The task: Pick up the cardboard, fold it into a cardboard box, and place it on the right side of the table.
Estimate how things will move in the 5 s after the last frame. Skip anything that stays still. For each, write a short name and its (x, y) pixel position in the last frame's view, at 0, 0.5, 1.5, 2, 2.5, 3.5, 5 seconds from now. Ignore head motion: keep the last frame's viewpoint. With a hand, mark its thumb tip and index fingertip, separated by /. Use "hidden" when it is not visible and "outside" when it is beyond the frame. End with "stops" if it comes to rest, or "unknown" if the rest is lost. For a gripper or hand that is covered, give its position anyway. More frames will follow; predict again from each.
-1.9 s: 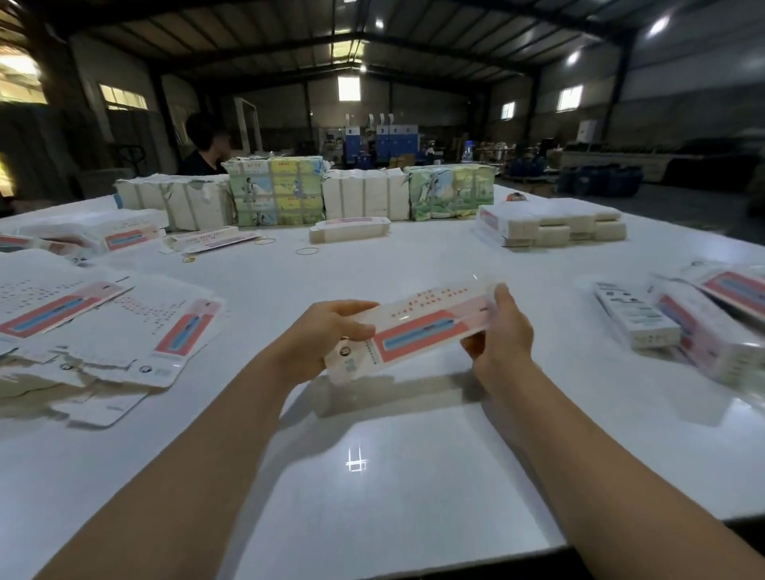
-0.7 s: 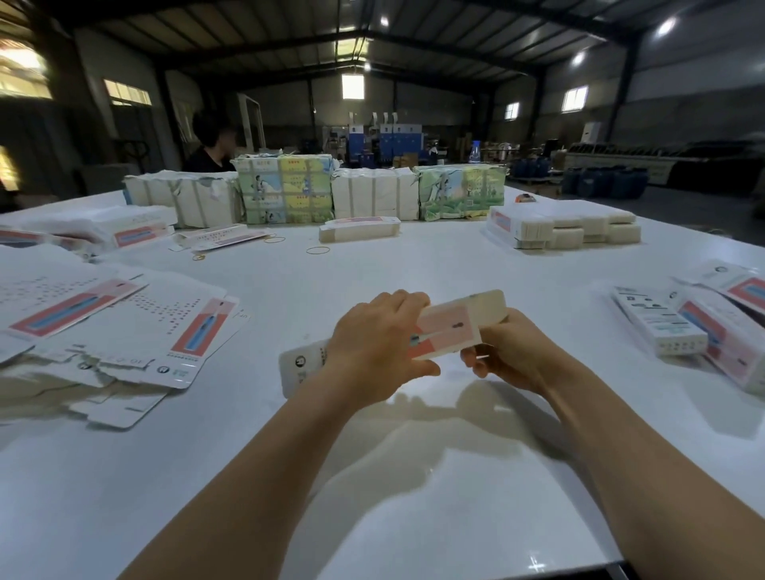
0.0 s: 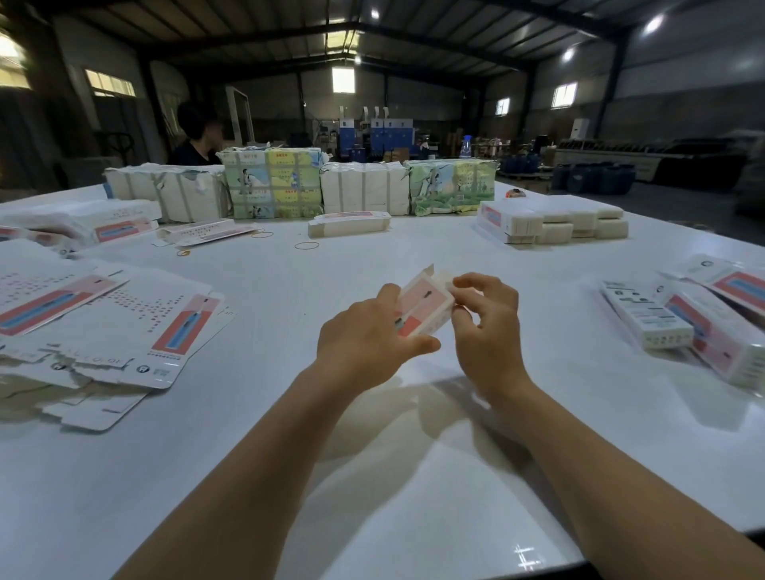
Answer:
white and pink cardboard box: (392, 328) (394, 335) (346, 357) (346, 351) (348, 348) (391, 320) hidden
left hand: (437, 336)/(402, 295) (431, 347)/(410, 302) (429, 342)/(398, 303) (422, 338)/(392, 284) (421, 341)/(396, 278) (394, 354)/(385, 289) (316, 316)/(322, 304)
right hand: (459, 300)/(442, 285) (445, 308)/(453, 264) (429, 308)/(422, 289) (430, 297)/(417, 291) (446, 307)/(420, 300) (406, 342)/(407, 281) (411, 349)/(401, 354)

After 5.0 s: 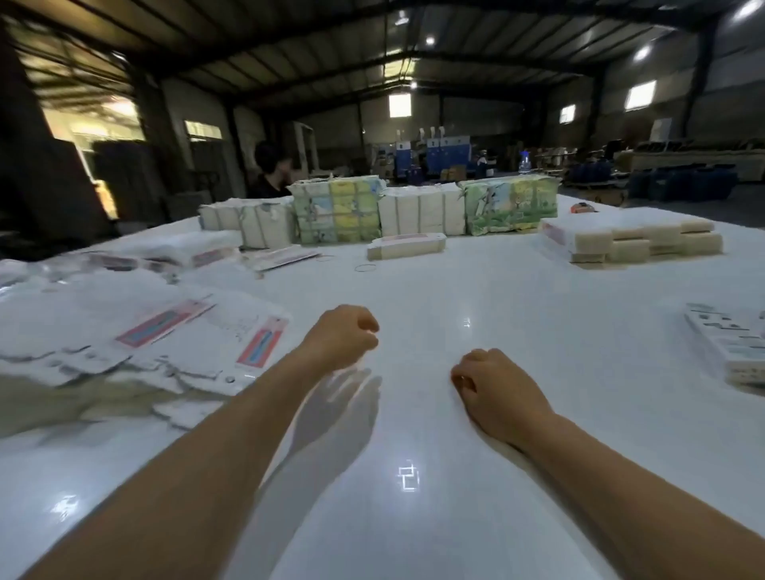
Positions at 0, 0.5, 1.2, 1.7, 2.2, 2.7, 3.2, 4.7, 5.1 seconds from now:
white and pink cardboard box: (233, 341) (222, 341) (232, 325) (483, 371) (464, 348) (445, 364) (442, 339) (428, 352) (408, 363)
left hand: (372, 337)/(378, 327) (234, 353)/(185, 329) (241, 314)/(228, 307) (457, 370)/(470, 347) (502, 370)/(464, 291) (482, 399)/(463, 319) (479, 355)/(441, 314) (461, 365)/(450, 309) (469, 361)/(448, 325)
right hand: (463, 373)/(453, 377) (461, 371)/(455, 385) (459, 372)/(451, 385) (600, 299)/(530, 304) (518, 313)/(495, 311) (491, 359)/(478, 350) (513, 321)/(511, 303) (516, 305)/(481, 296) (463, 336)/(482, 292)

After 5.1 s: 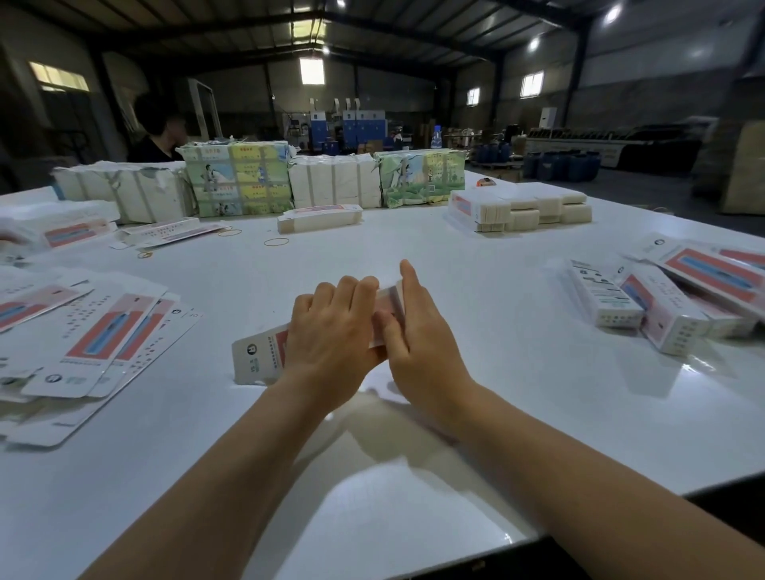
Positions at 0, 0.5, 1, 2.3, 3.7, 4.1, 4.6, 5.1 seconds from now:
white and pink cardboard box: (323, 335) (310, 337) (315, 335) (284, 364) outside outside stops
left hand: (388, 328)/(365, 292) (379, 340)/(354, 293) (386, 340)/(358, 294) (375, 339)/(359, 306) (358, 365)/(366, 364) (361, 362)/(379, 372) (307, 329)/(328, 330) (109, 348)/(16, 315)
right hand: (381, 302)/(398, 256) (389, 294)/(367, 291) (408, 289)/(395, 261) (361, 341)/(372, 265) (746, 265)/(755, 229) (388, 311)/(379, 307) (372, 348)/(361, 354) (371, 351)/(362, 361)

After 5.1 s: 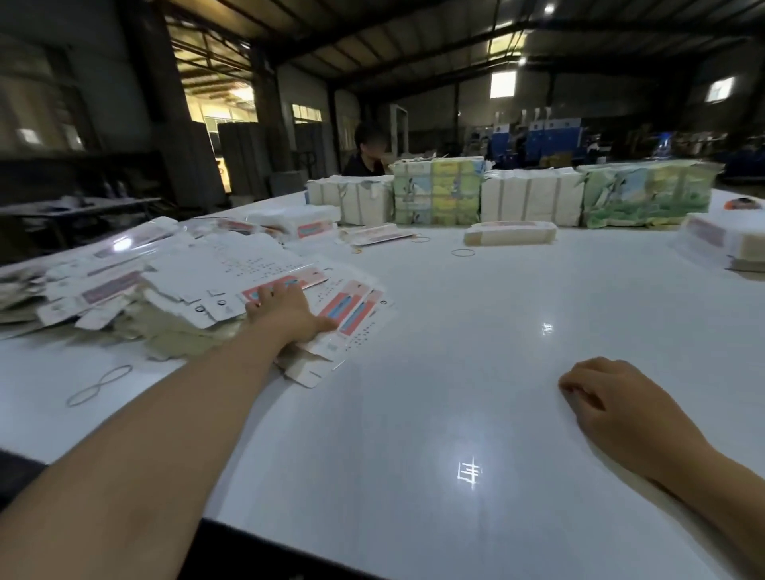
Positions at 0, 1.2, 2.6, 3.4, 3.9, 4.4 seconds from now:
white and pink cardboard box: (320, 311) (662, 375) (630, 331) (651, 368) (615, 372) (601, 388)
left hand: (340, 323)/(291, 285) (577, 374)/(582, 337) (621, 362)/(577, 305) (641, 390)/(609, 330) (627, 371)/(598, 313) (660, 381)/(613, 334)
right hand: (576, 387)/(561, 395) (703, 331)/(683, 345) (706, 325)/(707, 318) (681, 350)/(715, 299) (660, 355)/(637, 323) (677, 338)/(655, 334)

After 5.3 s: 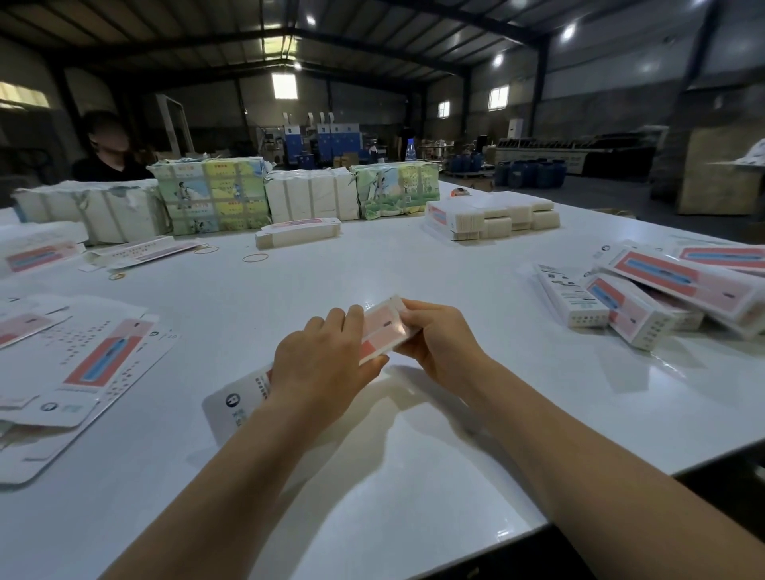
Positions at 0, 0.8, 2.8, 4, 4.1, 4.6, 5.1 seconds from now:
white and pink cardboard box: (313, 368) (307, 366) (728, 251) hidden hidden hidden (703, 249)
white and pink cardboard box: (74, 359) (74, 359) hidden (66, 364) (54, 363) (36, 349) (377, 324)
left hand: (388, 345)/(358, 296) (380, 339)/(343, 301) (359, 383)/(355, 376) (100, 383)/outside (91, 375)/(5, 367) (37, 351)/outside (330, 327)/(344, 310)
right hand: (400, 320)/(376, 308) (383, 311)/(366, 304) (725, 228)/(733, 197) (339, 363)/(330, 379) (342, 367)/(337, 384) (339, 366)/(328, 380) (383, 310)/(379, 319)

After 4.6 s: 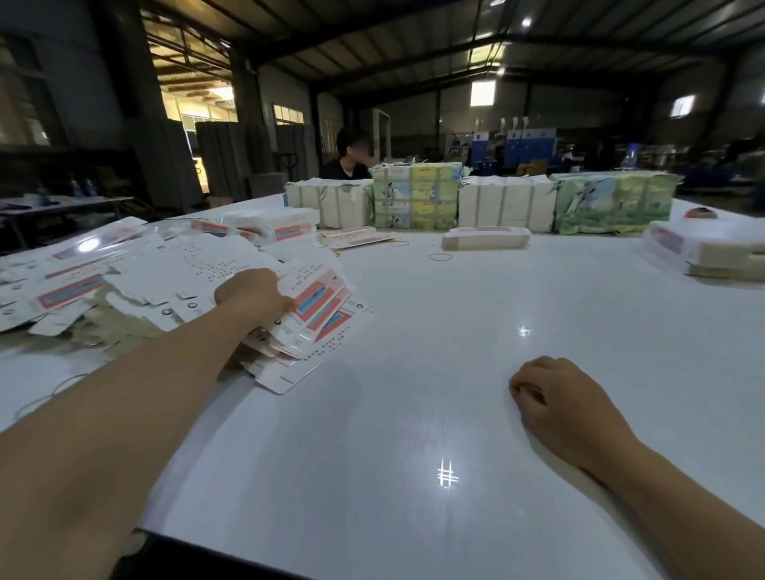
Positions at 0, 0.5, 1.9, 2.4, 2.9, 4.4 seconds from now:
white and pink cardboard box: (299, 299) (625, 356) (578, 357) (548, 335) (565, 352) (520, 363)
left hand: (295, 300)/(271, 298) (532, 342)/(553, 329) (558, 410)/(544, 322) (560, 355)/(521, 299) (595, 382)/(557, 323) (582, 376)/(545, 309)
right hand: (527, 385)/(511, 396) (594, 340)/(591, 349) (585, 360)/(566, 341) (666, 328)/(661, 319) (615, 339)/(593, 329) (593, 336)/(576, 322)

